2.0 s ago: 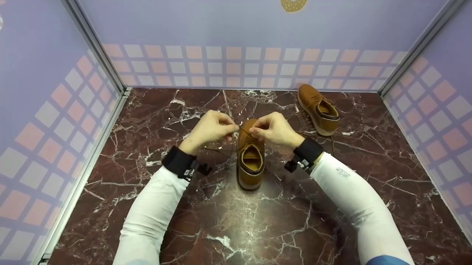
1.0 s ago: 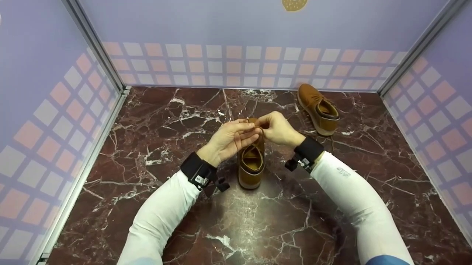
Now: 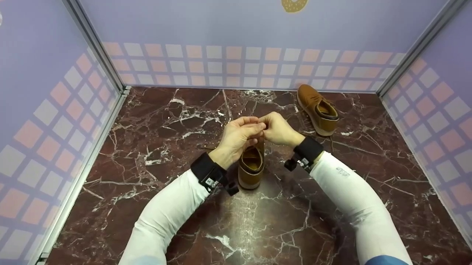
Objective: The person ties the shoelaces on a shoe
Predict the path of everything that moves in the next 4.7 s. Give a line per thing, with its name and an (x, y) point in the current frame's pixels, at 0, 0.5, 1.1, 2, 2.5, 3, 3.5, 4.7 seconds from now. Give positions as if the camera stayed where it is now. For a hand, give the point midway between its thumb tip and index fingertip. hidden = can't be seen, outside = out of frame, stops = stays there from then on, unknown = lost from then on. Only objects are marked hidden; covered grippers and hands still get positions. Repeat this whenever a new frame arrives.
left hand: (259, 121) (256, 119) (252, 137) stops
right hand: (254, 130) (260, 130) (251, 131) (250, 129) (252, 135) (254, 140) (259, 140) (253, 134)

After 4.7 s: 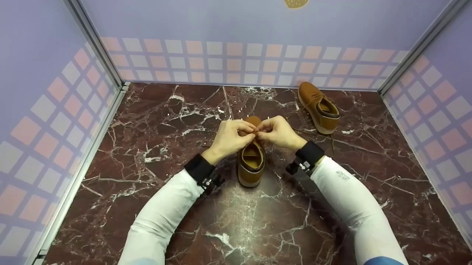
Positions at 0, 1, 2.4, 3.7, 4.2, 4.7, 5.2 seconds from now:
left hand: (252, 131) (250, 128) (238, 135) (224, 121) (231, 133) (228, 134) (243, 140)
right hand: (253, 132) (257, 126) (273, 136) (275, 136) (277, 133) (275, 138) (256, 141)

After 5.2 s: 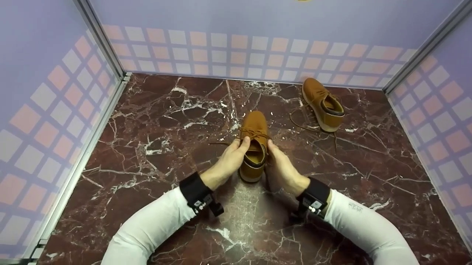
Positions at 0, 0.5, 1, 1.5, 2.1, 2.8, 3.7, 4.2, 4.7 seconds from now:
brown lace-up shoe: (254, 146) (250, 139) (240, 123) (235, 113) (234, 110) stops
left hand: (246, 135) (241, 126) (230, 107) (221, 93) (221, 90) (219, 81) (283, 85) (310, 94) (316, 95)
right hand: (259, 137) (251, 128) (245, 111) (240, 102) (238, 97) (248, 103) (315, 87) (346, 89) (341, 95)

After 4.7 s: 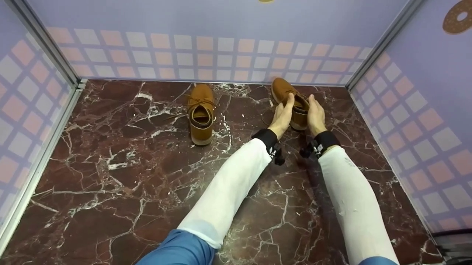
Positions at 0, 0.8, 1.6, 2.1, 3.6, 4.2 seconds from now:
brown lace-up shoe: (294, 104) (292, 103) (291, 103) (286, 99) (250, 155) (250, 159)
left hand: (285, 95) (287, 95) (287, 95) (285, 96) (250, 156) (243, 159)
right hand: (308, 93) (303, 94) (301, 99) (294, 100) (255, 164) (260, 162)

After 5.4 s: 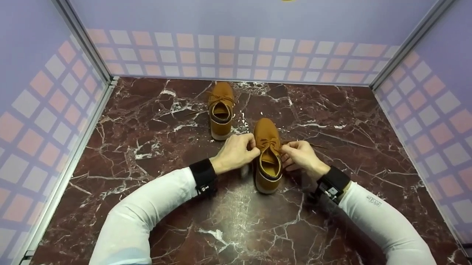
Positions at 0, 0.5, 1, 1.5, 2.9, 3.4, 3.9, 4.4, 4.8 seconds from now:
left hand: (251, 147) (252, 143) (255, 137) (262, 133) (236, 133) (255, 151) (261, 129) (270, 119) (280, 123)
right hand: (278, 149) (279, 147) (285, 142) (288, 133) (297, 132) (290, 133) (291, 131) (296, 128) (295, 126)

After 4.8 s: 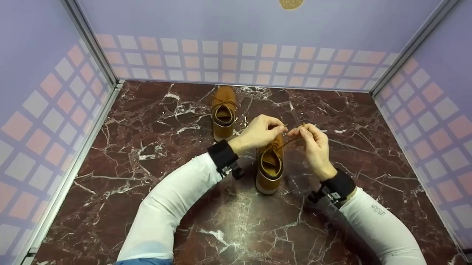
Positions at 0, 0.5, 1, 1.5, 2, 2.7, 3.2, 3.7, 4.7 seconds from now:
left hand: (282, 126) (288, 131) (279, 140) (276, 134) (274, 126) (276, 122) (277, 122) (276, 122) (273, 126)
right hand: (296, 129) (296, 128) (287, 118) (278, 121) (284, 132) (284, 133) (286, 128) (275, 143) (272, 142)

